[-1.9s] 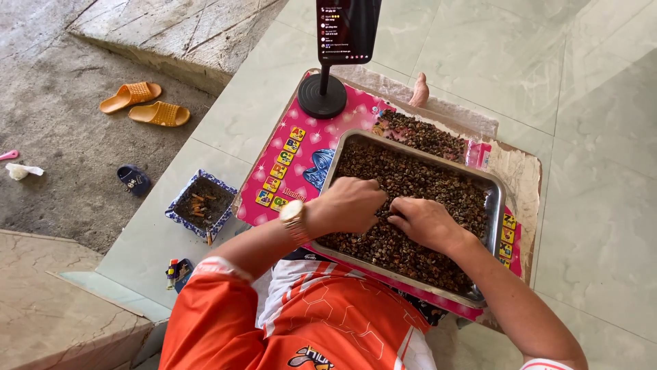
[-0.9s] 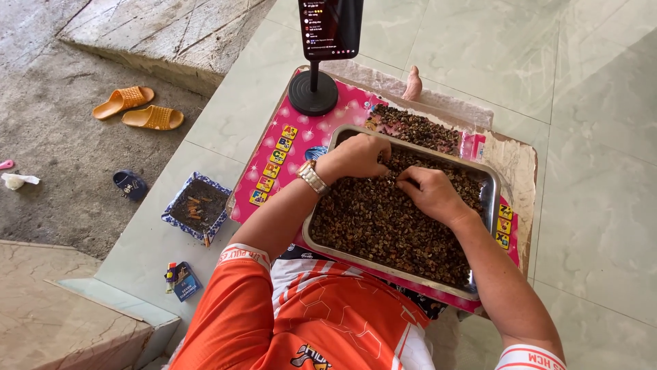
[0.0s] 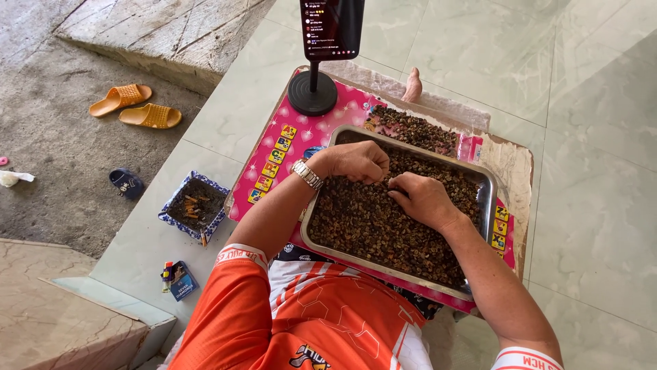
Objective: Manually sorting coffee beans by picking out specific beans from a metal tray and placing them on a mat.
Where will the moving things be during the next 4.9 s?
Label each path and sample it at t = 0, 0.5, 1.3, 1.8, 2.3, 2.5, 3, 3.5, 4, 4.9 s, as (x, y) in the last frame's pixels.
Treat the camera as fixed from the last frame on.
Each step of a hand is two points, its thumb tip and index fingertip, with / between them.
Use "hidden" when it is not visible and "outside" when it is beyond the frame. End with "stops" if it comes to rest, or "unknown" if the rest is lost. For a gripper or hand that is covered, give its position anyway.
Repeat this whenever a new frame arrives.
left hand: (377, 180)/(374, 182) (380, 176)/(386, 175) (383, 173)/(372, 174) (375, 189)/(372, 180) (385, 176)/(376, 181) (400, 111)/(403, 76) (390, 170)/(394, 159) (346, 235)/(367, 184) (381, 204)/(390, 193) (366, 201)/(380, 195)
right hand: (392, 192)/(394, 186) (406, 173)/(406, 172) (390, 198)/(395, 188) (417, 169)/(415, 178) (440, 139)/(431, 161) (460, 97)/(438, 118) (406, 168)/(410, 150) (412, 262)/(436, 207) (399, 223)/(402, 189) (425, 240)/(431, 222)

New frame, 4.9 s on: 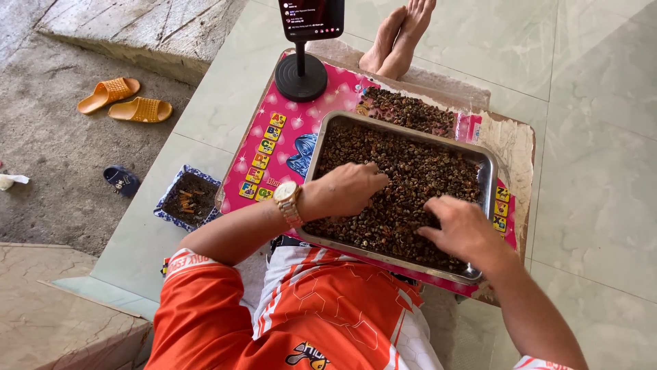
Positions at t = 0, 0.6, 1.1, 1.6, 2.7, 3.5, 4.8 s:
left hand: (362, 192)/(376, 185) (358, 122)/(363, 113) (360, 124)/(358, 117) (378, 162)/(386, 144) (386, 194)/(391, 182) (390, 172)/(394, 172) (375, 199)/(372, 192)
right hand: (423, 230)/(429, 211) (440, 145)/(443, 140) (447, 150)/(448, 146) (443, 149)/(451, 137) (397, 201)/(400, 174) (408, 184)/(405, 182) (400, 201)/(405, 183)

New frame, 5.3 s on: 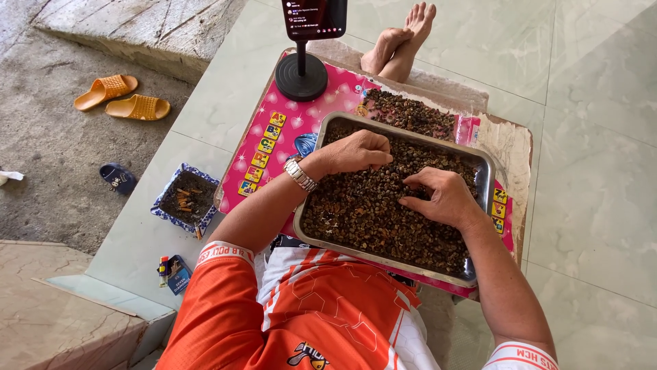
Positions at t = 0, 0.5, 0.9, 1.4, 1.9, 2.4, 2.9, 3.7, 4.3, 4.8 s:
left hand: (389, 161)/(382, 167) (373, 191)/(374, 185) (385, 186)/(380, 183) (386, 177)/(389, 166) (379, 182)/(374, 182) (386, 178)/(380, 180) (377, 178)/(380, 169) (384, 162)/(379, 166) (386, 170)/(379, 175) (403, 94)/(416, 56)
right hand: (401, 199)/(405, 181) (403, 193)/(401, 187) (399, 197)/(401, 189) (416, 177)/(416, 173) (399, 192)/(399, 186) (412, 185)/(412, 182) (404, 187)/(408, 165) (412, 177)/(413, 176) (414, 176)/(414, 176) (427, 129)/(428, 130)

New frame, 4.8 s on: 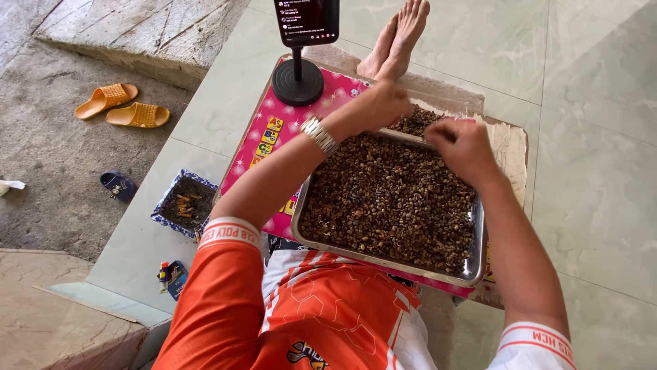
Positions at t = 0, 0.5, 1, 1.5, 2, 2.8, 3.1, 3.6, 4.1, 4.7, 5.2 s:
left hand: (402, 98)/(414, 61) (403, 128)/(393, 103) (381, 181)/(391, 166) (387, 179)/(389, 165) (374, 185)/(379, 181) (386, 184)/(387, 176) (378, 200)/(382, 193) (383, 189)/(387, 182) (382, 192)/(388, 188) (381, 194)/(388, 183) (376, 163)/(385, 159)
right hand: (426, 133)/(427, 134) (421, 154)/(422, 144) (411, 179)/(411, 156) (426, 178)/(438, 162) (412, 192)/(416, 179) (402, 204)/(404, 178) (408, 193)/(407, 187) (410, 188)/(410, 182) (407, 199)/(404, 191) (424, 191)/(420, 183) (400, 206)/(403, 186)

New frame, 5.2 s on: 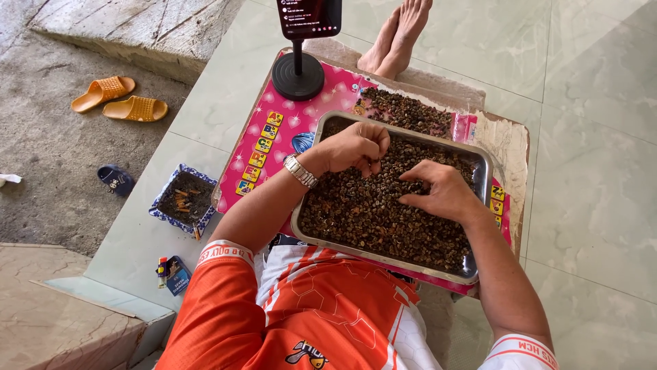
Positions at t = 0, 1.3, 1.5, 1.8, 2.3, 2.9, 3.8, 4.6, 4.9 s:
left hand: (375, 158)/(385, 153) (379, 196)/(384, 185) (373, 194)/(370, 190) (391, 178)/(381, 179) (388, 186)/(384, 182) (374, 190)/(368, 185) (386, 164)/(384, 167) (400, 146)/(383, 152) (437, 65)/(434, 66)
right hand: (399, 201)/(402, 181) (400, 204)/(399, 192) (400, 205)/(401, 198) (404, 198)/(406, 197) (407, 193)/(410, 191) (404, 200)/(406, 191) (416, 187)/(414, 191) (419, 163)/(427, 181) (443, 75)/(429, 102)

